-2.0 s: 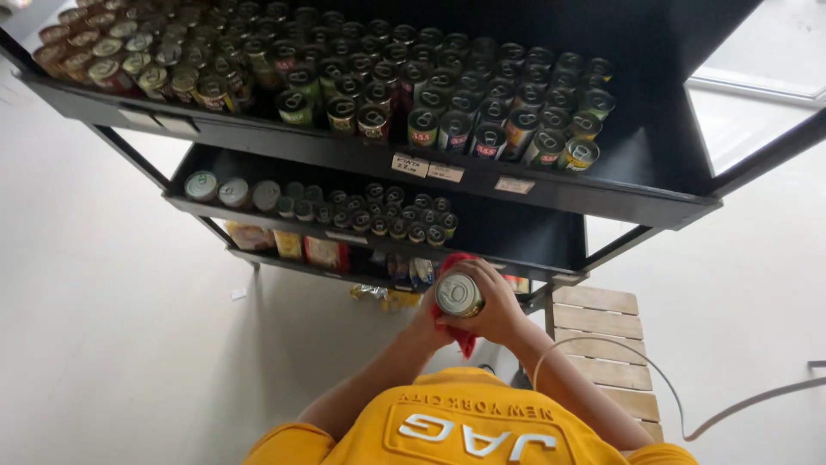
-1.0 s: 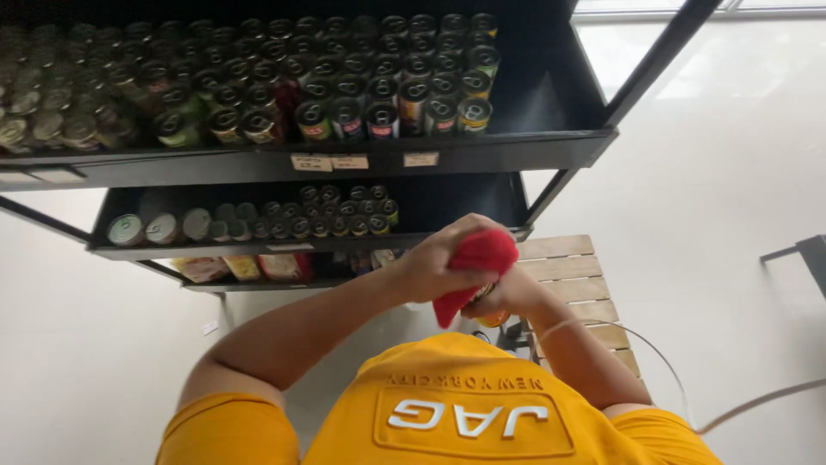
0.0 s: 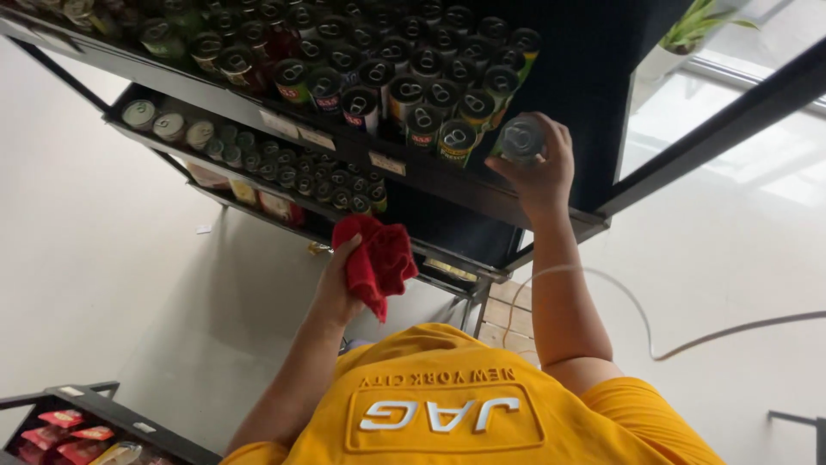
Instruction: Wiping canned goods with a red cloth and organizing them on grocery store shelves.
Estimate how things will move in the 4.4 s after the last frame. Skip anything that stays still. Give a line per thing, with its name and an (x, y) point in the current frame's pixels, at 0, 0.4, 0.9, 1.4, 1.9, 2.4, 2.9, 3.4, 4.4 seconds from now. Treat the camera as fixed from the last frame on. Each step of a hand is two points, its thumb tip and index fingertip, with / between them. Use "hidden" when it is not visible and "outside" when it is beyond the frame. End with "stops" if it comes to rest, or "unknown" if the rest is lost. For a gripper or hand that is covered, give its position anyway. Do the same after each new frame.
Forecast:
red cloth: (376, 261) (343, 259) (267, 247) (212, 237) (228, 229) (274, 188) (309, 266) (391, 266) (398, 264)
green and yellow can: (520, 139) (459, 147) (524, 157) stops
yellow, green and orange can: (315, 181) (315, 181) (315, 181) (315, 181) (317, 168) (249, 196) (264, 285) (363, 294) (500, 208)
left hand: (364, 232)/(366, 239) (334, 229)/(333, 243) (253, 225)/(257, 236) (207, 215)/(210, 224) (228, 213)/(225, 220) (266, 209)/(282, 176) (308, 295)/(340, 256) (402, 241)/(413, 249) (409, 253)/(401, 241)
right hand: (486, 152)/(525, 115) (421, 167)/(462, 128) (339, 253)/(338, 251) (343, 215)/(367, 206) (340, 200)/(363, 197) (297, 244)/(313, 219) (306, 304)/(311, 279) (356, 323)/(387, 272) (478, 202)/(503, 183)

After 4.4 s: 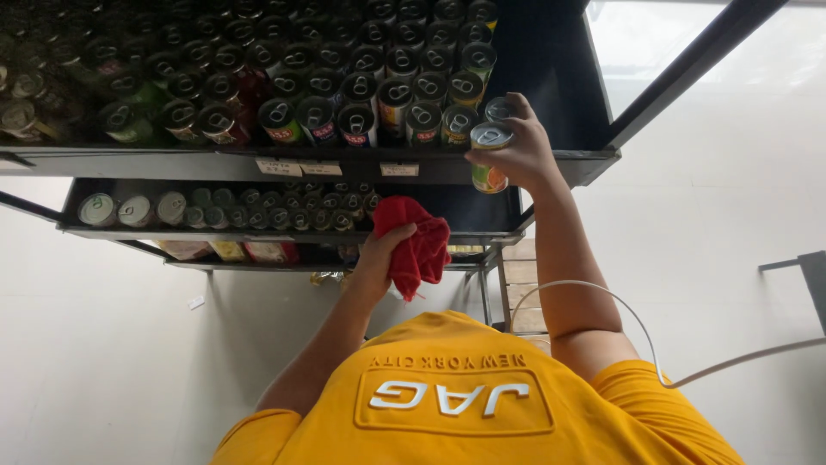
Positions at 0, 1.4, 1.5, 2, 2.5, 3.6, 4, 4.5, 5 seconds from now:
red cloth: (413, 243) (410, 254) (407, 254) (393, 261) (338, 268) (251, 254) (326, 251) (455, 239) (475, 219)
yellow, green and orange can: (490, 155) (518, 107) (521, 103) (489, 118) (530, 111) stops
yellow, green and orange can: hidden hidden hidden hidden (318, 203) (332, 192) (386, 295) (461, 285) (577, 255)
left hand: (421, 228)/(406, 222) (406, 238)/(405, 236) (402, 238)/(401, 238) (386, 245)/(384, 242) (341, 251)/(332, 249) (255, 249)/(245, 247) (330, 286)/(349, 238) (453, 215)/(460, 211) (485, 202)/(486, 200)
right hand: (464, 159)/(479, 132) (498, 98)/(521, 81) (497, 100)/(524, 80) (473, 136)/(515, 64) (382, 232)/(380, 225) (341, 198)/(353, 184) (378, 280)/(381, 254) (451, 326)/(452, 277) (548, 289)/(547, 239)

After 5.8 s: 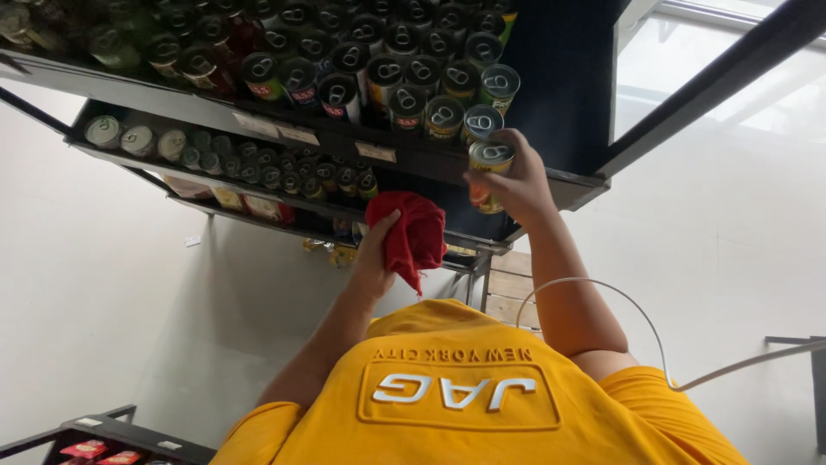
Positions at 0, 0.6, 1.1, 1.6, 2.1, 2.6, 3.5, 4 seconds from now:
red cloth: (410, 235) (402, 234) (395, 238) (395, 239) (391, 247) (356, 247) (305, 276) (295, 281)
yellow, green and orange can: (489, 174) (508, 179) (519, 147) (522, 132) (517, 119) (521, 58) stops
left hand: (401, 212)/(393, 217) (396, 210)/(387, 217) (389, 214)/(386, 220) (381, 222)/(391, 229) (378, 228)/(388, 233) (348, 224)/(345, 234) (301, 244)/(309, 262) (286, 255)/(309, 270)
right hand: (457, 179)/(480, 141) (486, 179)/(495, 148) (499, 161)/(525, 114) (499, 150)/(527, 109) (514, 130)/(531, 89) (430, 187)/(435, 177) (337, 170)/(341, 124) (338, 166)/(347, 125)

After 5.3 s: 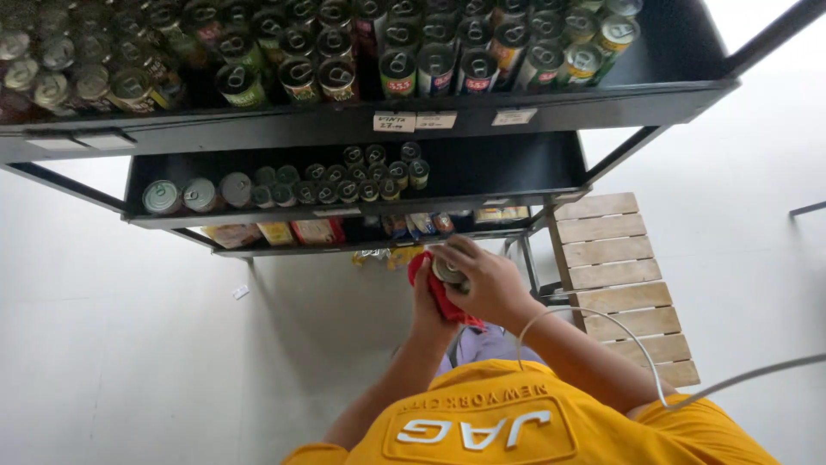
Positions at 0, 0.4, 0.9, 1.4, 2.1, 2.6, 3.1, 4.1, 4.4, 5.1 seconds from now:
red cloth: (436, 289) (452, 234) (543, 173) (560, 193) (633, 127) (590, 133) (491, 133) (585, 198) (644, 175) (592, 122)
green and yellow can: (449, 270) (528, 253) (728, 163) (762, 126) hidden hidden (702, 77) (816, 134) outside (740, 39)
yellow and green can: hidden (526, 256) (634, 191) (655, 177) (657, 173) (564, 192) (590, 206) (679, 221) (720, 181) (675, 162)
left hand: (420, 253)/(443, 253) (445, 207)/(459, 205) (539, 132)/(548, 137) (525, 123)/(547, 138) (651, 210)/(684, 125) (645, 114)/(627, 75) (463, 84)/(487, 95) (639, 185)/(687, 97) (717, 146)/(742, 67) (639, 72)/(632, 38)
right hand: (448, 284)/(431, 245) (482, 250)/(507, 211) (577, 214)/(631, 155) (640, 227)/(604, 175) (631, 207)/(607, 150) (544, 224)/(545, 177) (563, 254)/(549, 175) (638, 252)/(646, 186) (680, 216)/(688, 161) (646, 198)/(652, 141)

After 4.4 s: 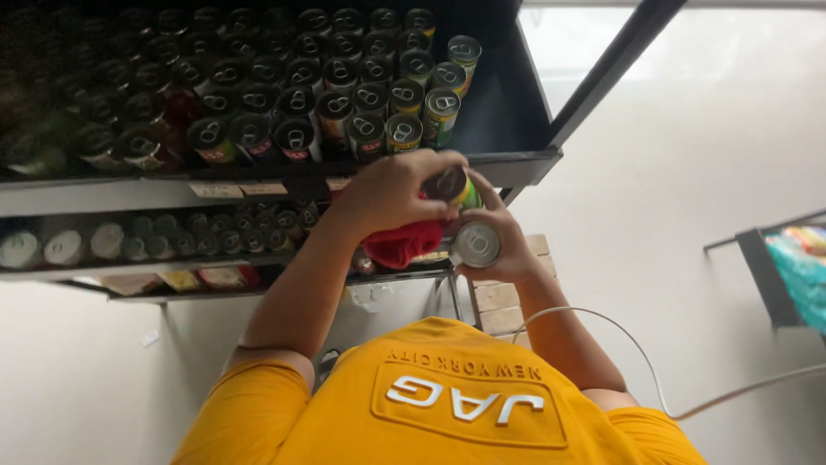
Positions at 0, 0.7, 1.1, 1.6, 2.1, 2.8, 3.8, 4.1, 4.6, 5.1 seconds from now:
red cloth: (404, 243) (410, 194) (504, 193) (479, 233) (462, 193) (430, 232) (421, 208) (417, 201) (421, 183) (401, 180)
green and yellow can: (450, 185) (440, 141) (500, 131) (500, 131) (500, 131) (500, 131) (485, 110) (483, 107) (461, 100) (443, 94)
yellow and green can: (476, 244) (468, 223) (468, 244) (467, 273) (497, 225) (478, 208) (451, 160) (448, 152) (455, 128) (449, 136)
left hand: (454, 218)/(463, 158) (436, 154)/(429, 128) (524, 196)/(504, 163) (514, 246)/(504, 223) (447, 154)/(462, 153) (463, 213)/(443, 201) (460, 184)/(462, 121) (459, 172)/(460, 111) (465, 151)/(466, 93) (460, 146)/(458, 106)
right hand: (448, 274)/(452, 228) (456, 256)/(457, 208) (453, 243)/(466, 206) (445, 273)/(454, 245) (449, 253)/(474, 202) (454, 237)/(476, 183) (466, 156)/(457, 127) (462, 131)/(463, 107) (472, 128)/(467, 88) (459, 117)/(447, 94)

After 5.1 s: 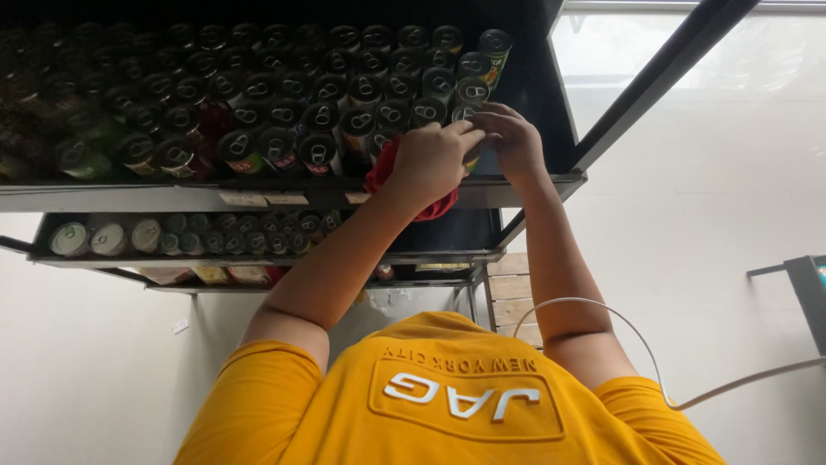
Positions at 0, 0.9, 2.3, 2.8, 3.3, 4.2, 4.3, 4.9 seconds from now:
red cloth: (413, 194) (292, 340) (296, 221) (292, 235) (276, 331) (442, 361) (455, 363) (493, 339)
yellow and green can: (470, 152) (516, 125) (516, 125) (516, 125) (516, 125) hidden hidden hidden
green and yellow can with silver lid: hidden hidden hidden (310, 198) (284, 290) (462, 323) (474, 327) (527, 331)
pair of green and orange cans: hidden hidden hidden (356, 209) (330, 283) (520, 340) (532, 346) (545, 356)
left hand: (475, 167)/(478, 128) (277, 300)/(282, 301) (316, 192)/(318, 176) (314, 208)/(302, 188) (285, 295)/(293, 274) (463, 345)/(468, 315) (475, 342)/(480, 317) (518, 343)/(534, 324)
right hand: (478, 138)/(468, 114) (334, 299)/(327, 296) (339, 201)/(341, 177) (352, 226)/(362, 189) (318, 311)/(333, 264) (504, 351)/(526, 329) (516, 354)/(537, 335) (525, 359)/(555, 346)

